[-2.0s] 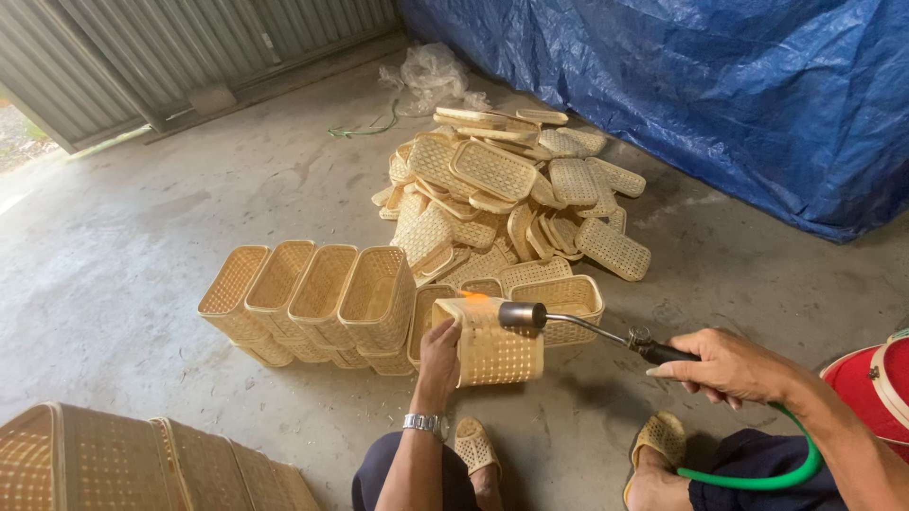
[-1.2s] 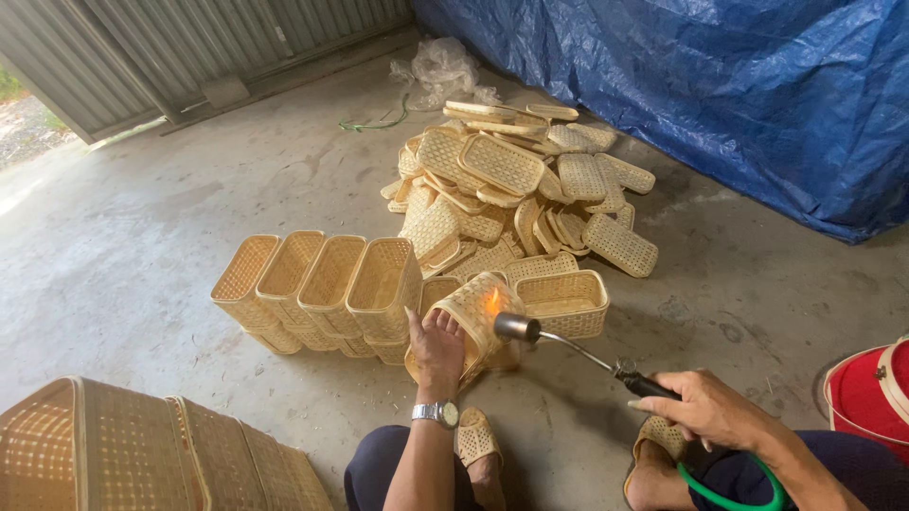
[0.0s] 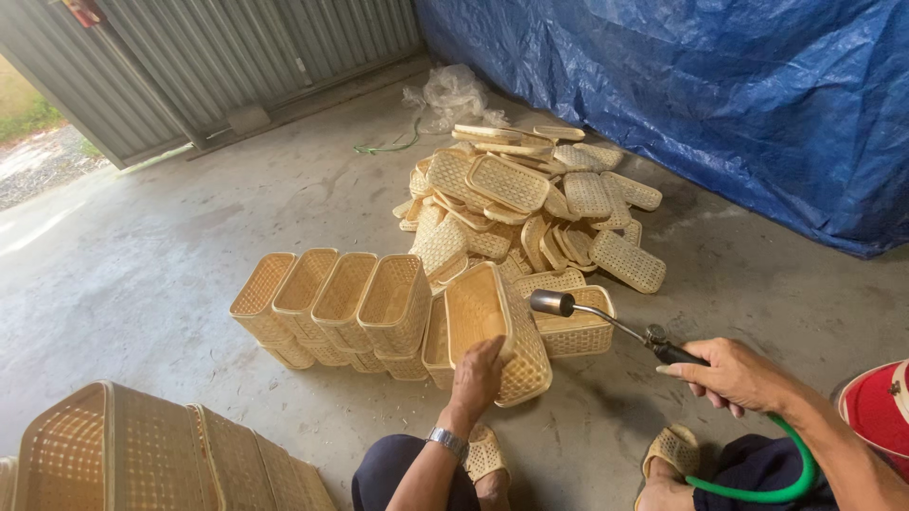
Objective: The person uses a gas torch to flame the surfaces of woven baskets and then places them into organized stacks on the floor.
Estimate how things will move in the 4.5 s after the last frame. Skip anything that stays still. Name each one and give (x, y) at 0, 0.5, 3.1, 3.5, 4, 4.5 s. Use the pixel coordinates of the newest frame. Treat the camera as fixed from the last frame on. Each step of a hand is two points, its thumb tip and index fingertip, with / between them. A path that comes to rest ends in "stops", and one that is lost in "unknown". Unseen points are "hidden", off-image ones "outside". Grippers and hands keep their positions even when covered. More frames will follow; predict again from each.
gas torch with green hose: (619, 325) (602, 329) hidden hidden hidden (660, 277)
rectangular woven bamboo basket: (497, 332) (533, 327) outside outside stops
left hand: (505, 352)/(503, 337) (522, 391)/(535, 382) outside outside outside outside
right hand: (666, 370)/(696, 393) (653, 364)/(677, 383) unknown

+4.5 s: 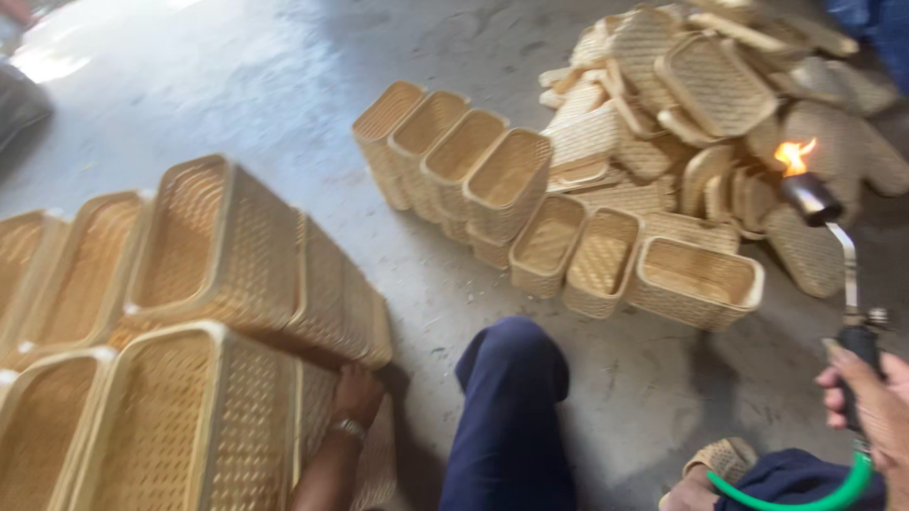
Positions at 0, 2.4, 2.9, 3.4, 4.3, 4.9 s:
gas torch with green hose: (849, 277) hidden hidden hidden (430, 351) (539, 189)
left hand: (372, 389)/(366, 384) (380, 366)/(383, 368) (462, 399)/(453, 393) (521, 463)/(516, 453) (519, 469)/(508, 465) (492, 415)/(482, 407)

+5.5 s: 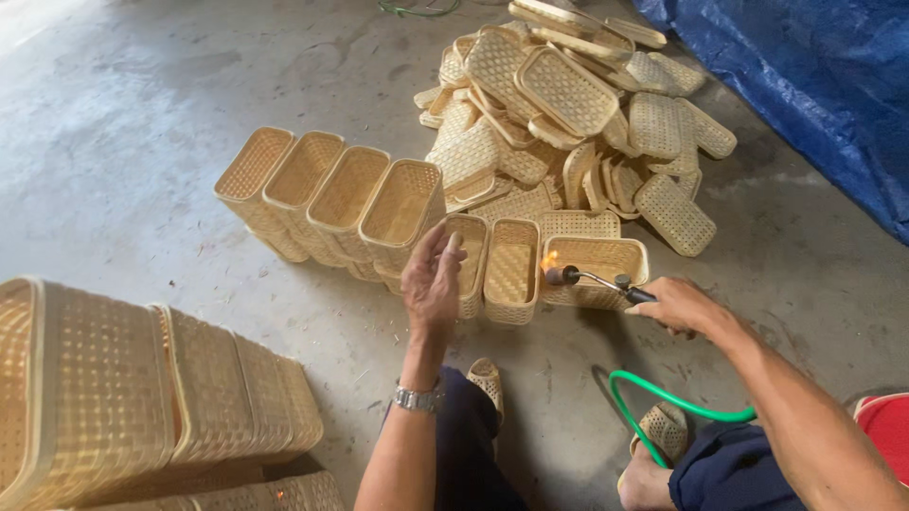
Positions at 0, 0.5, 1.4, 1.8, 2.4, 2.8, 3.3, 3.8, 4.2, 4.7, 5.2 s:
gas torch with green hose: (602, 282) (611, 293) (683, 279) (667, 245) (595, 242) (639, 258) (604, 268) (626, 277) (620, 264) (618, 286) (699, 312)
left hand: (454, 248)/(443, 228) (509, 230)/(500, 221) (508, 230)/(500, 221) (506, 229)/(501, 217) (506, 226)/(501, 217) (506, 226)/(501, 217) (508, 227)/(503, 217) (507, 227)/(503, 218) (510, 226)/(503, 218) (509, 225)/(503, 217) (534, 263)/(531, 252)
right hand: (633, 309)/(651, 313) (634, 324)/(657, 335) (698, 306)/(717, 320) (677, 267)/(693, 278) (610, 263)/(627, 270) (648, 277)/(655, 275) (619, 284)/(632, 294) (636, 297)/(648, 297) (634, 284)/(646, 297) (641, 305)/(662, 315) (716, 335)/(741, 346)

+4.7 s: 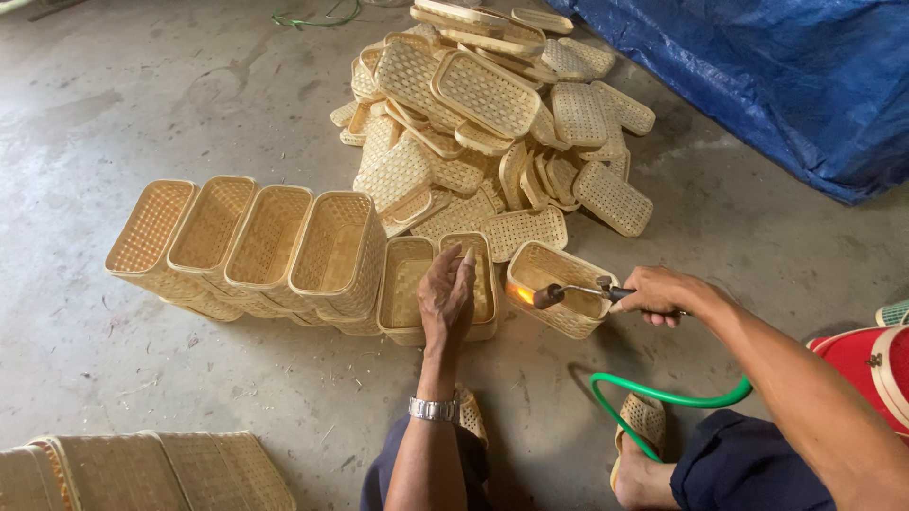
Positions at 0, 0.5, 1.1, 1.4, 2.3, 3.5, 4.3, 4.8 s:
gas torch with green hose: (588, 291) (670, 302) (608, 268) (611, 294) (666, 263) (731, 332) (703, 350) (665, 372)
rectangular woven bamboo basket: (561, 290) (561, 290) (568, 288) (560, 286) (582, 271) (601, 335) (522, 353) (519, 310)
left hand: (469, 257)/(459, 246) (500, 287)/(494, 273) (546, 332)/(531, 323) (548, 309)/(538, 316) (554, 297)/(550, 293) (456, 269)/(473, 235) (454, 275)/(444, 256) (448, 280)/(437, 255)
right hand: (615, 307)/(637, 314) (691, 323)/(717, 330) (636, 289)/(659, 297) (652, 327)/(656, 316) (709, 316)/(724, 306) (821, 408)/(795, 364) (779, 409)/(758, 392) (735, 431)/(716, 394)

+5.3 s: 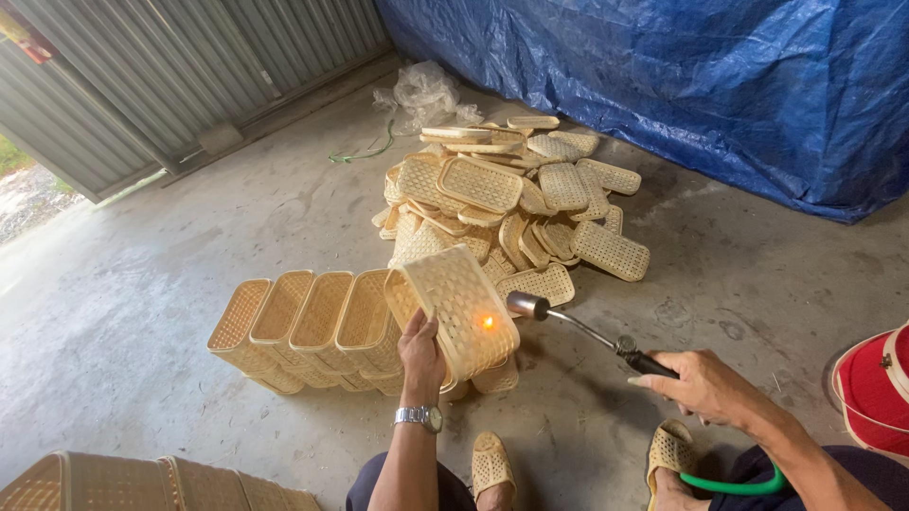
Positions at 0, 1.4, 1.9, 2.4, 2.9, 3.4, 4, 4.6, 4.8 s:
gas torch with green hose: (595, 335) (605, 327) (621, 296) (651, 286) (634, 294) (632, 318) (623, 324) (605, 289) (607, 306)
rectangular woven bamboo basket: (453, 312) (461, 344) (462, 363) (451, 357) (448, 348) (442, 321) (434, 316) (458, 329) (460, 335)
left hand: (430, 318)/(428, 302) (435, 322)/(442, 330) (419, 330)/(426, 336) (387, 332)/(399, 332) (421, 360)/(437, 346) (417, 346)/(435, 329) (381, 343)/(389, 331) (396, 335)/(408, 333) (404, 335)/(416, 342)
right hand: (645, 394)/(644, 386) (666, 365)/(667, 366) (682, 324)/(708, 342) (721, 318)/(723, 325) (700, 329)/(699, 333) (699, 356)/(713, 368) (692, 356)/(700, 365) (664, 329)/(684, 346) (669, 338)/(681, 348)

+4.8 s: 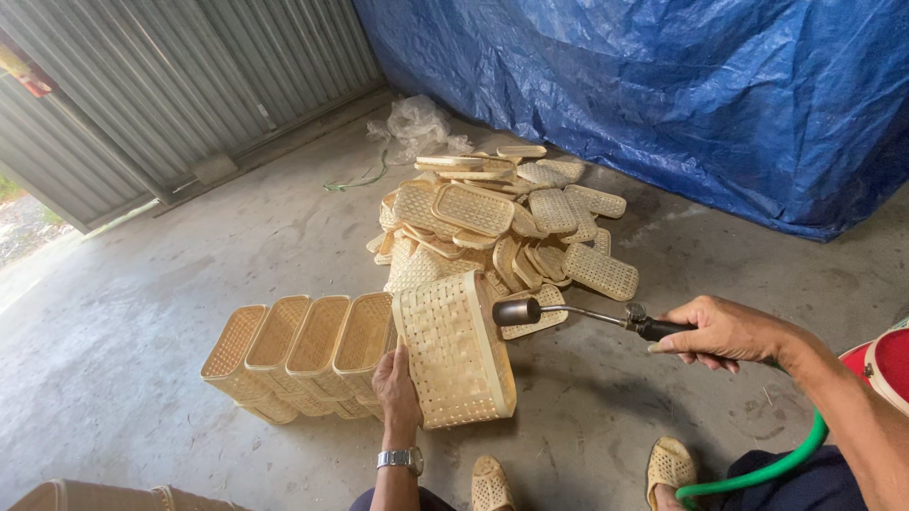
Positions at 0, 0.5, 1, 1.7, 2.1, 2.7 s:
gas torch with green hose: (595, 315) (568, 316) (575, 360) (639, 316) (612, 302) (564, 329)
rectangular woven bamboo basket: (453, 349) (459, 351) (426, 346) (458, 358) (448, 342) (442, 336)
left hand: (398, 350)/(410, 356) (421, 352)/(429, 351) (393, 370)/(403, 355) (389, 333)/(408, 330) (436, 340)/(436, 340) (448, 383)/(451, 374)
right hand: (655, 344)/(666, 354) (623, 349)/(643, 358) (628, 385)/(625, 372) (700, 342)/(719, 367) (677, 326)/(694, 342) (617, 360)/(640, 356)

